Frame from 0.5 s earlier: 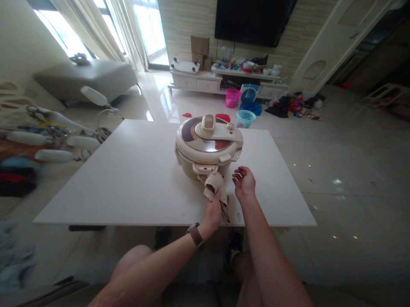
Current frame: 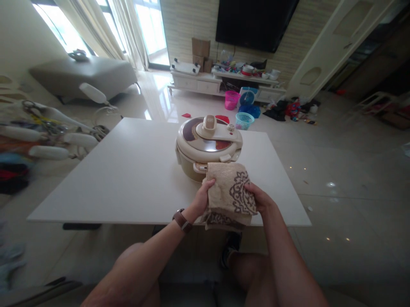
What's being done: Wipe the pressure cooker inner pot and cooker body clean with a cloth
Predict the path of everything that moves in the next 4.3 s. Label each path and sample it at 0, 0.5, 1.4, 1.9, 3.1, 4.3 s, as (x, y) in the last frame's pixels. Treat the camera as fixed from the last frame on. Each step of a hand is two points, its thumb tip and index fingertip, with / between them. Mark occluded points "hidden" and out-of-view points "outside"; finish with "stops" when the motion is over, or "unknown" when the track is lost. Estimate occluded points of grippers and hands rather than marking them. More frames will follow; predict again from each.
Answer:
beige patterned cloth: (229, 194) (268, 167) (209, 146) hidden (225, 176) (206, 185)
left hand: (215, 179)/(220, 179) (202, 176)/(205, 182) (183, 166)/(192, 173) (187, 169)/(193, 172) (188, 167)/(190, 169) (165, 162)/(166, 164)
right hand: (236, 187)/(235, 185) (280, 169)/(275, 161) (209, 163)/(204, 146) unknown

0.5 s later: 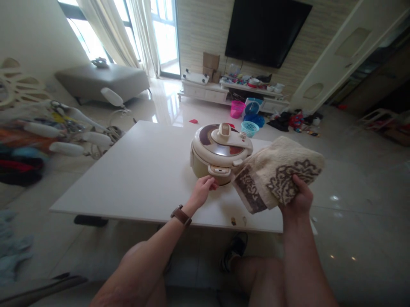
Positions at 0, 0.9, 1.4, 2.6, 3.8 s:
beige patterned cloth: (279, 172) (223, 151) hidden (235, 180) (218, 187)
left hand: (216, 177)/(218, 184) (199, 167)/(206, 175) (201, 171)/(206, 174) (202, 169)/(203, 171) (181, 163)/(181, 165)
right hand: (290, 174)/(285, 168) (222, 167)/(218, 150) unknown

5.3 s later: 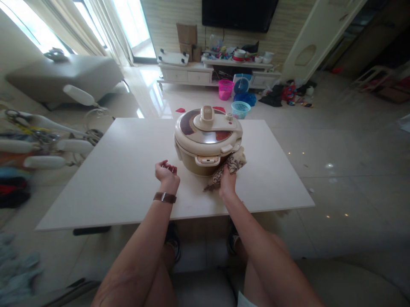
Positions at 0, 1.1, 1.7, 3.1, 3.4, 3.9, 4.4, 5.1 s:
beige patterned cloth: (229, 166) (228, 167) (227, 165) (227, 167) (226, 167) (226, 168) (222, 171) (185, 171)
left hand: (165, 162)/(164, 163) (168, 162)/(168, 163) (170, 161)/(169, 163) (171, 161)/(170, 163) (173, 162)/(171, 163) (175, 162)/(175, 163) (204, 172)/(206, 177) (189, 175)/(186, 172)
right hand: (225, 164)/(224, 163) (227, 167)/(226, 165) (220, 167)/(219, 165) (223, 167)/(222, 165) (222, 168)/(221, 165) (222, 167)/(221, 165) (216, 171)/(214, 170) (178, 196)/(178, 176)

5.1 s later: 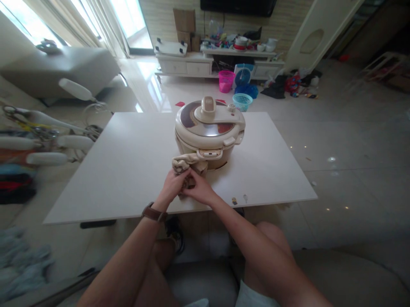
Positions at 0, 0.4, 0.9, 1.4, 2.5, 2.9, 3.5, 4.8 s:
beige patterned cloth: (187, 165) (147, 157) (168, 162) (168, 165) (158, 157) (181, 152) (191, 163) (187, 170)
left hand: (191, 169)/(188, 166) (138, 156)/(140, 155) (153, 156)/(160, 152) (154, 163)/(156, 157) (172, 164)/(165, 161) (194, 159)/(183, 148) (205, 171)/(199, 163) (201, 174)/(197, 171)
right hand: (180, 190)/(180, 170) (194, 175)/(190, 173) (187, 168)/(187, 169) (182, 168)/(184, 164) (202, 161)/(199, 169) (229, 151)/(228, 156) (242, 139)/(238, 145) (246, 147)/(238, 155)

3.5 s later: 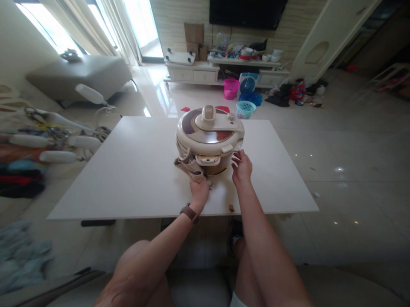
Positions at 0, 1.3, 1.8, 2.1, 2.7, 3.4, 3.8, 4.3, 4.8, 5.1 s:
beige patterned cloth: (191, 168) (186, 174) (183, 168) (170, 155) (180, 163) (181, 166) (181, 167) (193, 171) stops
cream and brown pressure cooker: (209, 141) (208, 145) (207, 144) (204, 143) stops
left hand: (204, 176)/(199, 168) (199, 180)/(196, 176) (195, 173)/(193, 170) (182, 161)/(181, 157) (193, 170)/(191, 166) unknown
right hand: (242, 147)/(237, 153) (244, 154)/(237, 162) (240, 153)/(234, 164) (224, 160)/(219, 170) (232, 154)/(226, 167) (211, 157)/(212, 169) stops

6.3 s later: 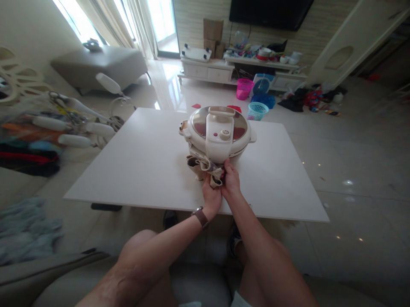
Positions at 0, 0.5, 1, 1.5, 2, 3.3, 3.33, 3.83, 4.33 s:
beige patterned cloth: (204, 167) (208, 165) (189, 153) (198, 164) (189, 151) (190, 152) (190, 153) (197, 160) (193, 157)
left hand: (222, 178)/(218, 170) (224, 177)/(221, 167) (199, 158)/(198, 155) (210, 166)/(208, 164) (199, 157)/(198, 155) (199, 158)/(198, 156) (200, 159)/(199, 157) (209, 165)/(207, 161) (204, 162)/(202, 158)
right hand: (226, 156)/(225, 170) (230, 152)/(229, 167) (230, 151)/(229, 163) stops

